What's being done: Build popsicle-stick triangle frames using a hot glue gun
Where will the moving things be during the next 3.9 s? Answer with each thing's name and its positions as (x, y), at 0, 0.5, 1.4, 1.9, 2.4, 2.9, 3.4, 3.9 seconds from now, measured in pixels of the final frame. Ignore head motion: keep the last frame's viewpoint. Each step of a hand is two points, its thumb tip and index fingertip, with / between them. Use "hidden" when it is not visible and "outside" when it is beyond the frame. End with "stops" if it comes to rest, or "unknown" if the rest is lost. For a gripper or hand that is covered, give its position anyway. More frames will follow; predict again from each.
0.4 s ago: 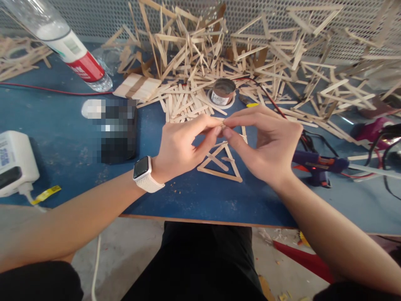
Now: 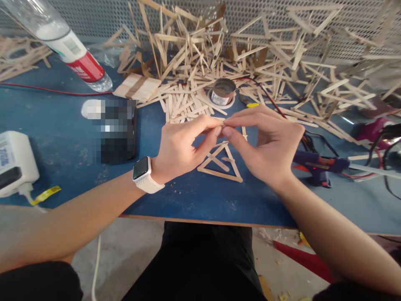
left hand: (216, 128)/(225, 129) (218, 129)/(225, 131) (218, 128)/(226, 130) (218, 131)/(222, 132) (218, 133)/(222, 134) (223, 139)/(223, 134) (224, 139)/(222, 138) (221, 136)/(226, 131)

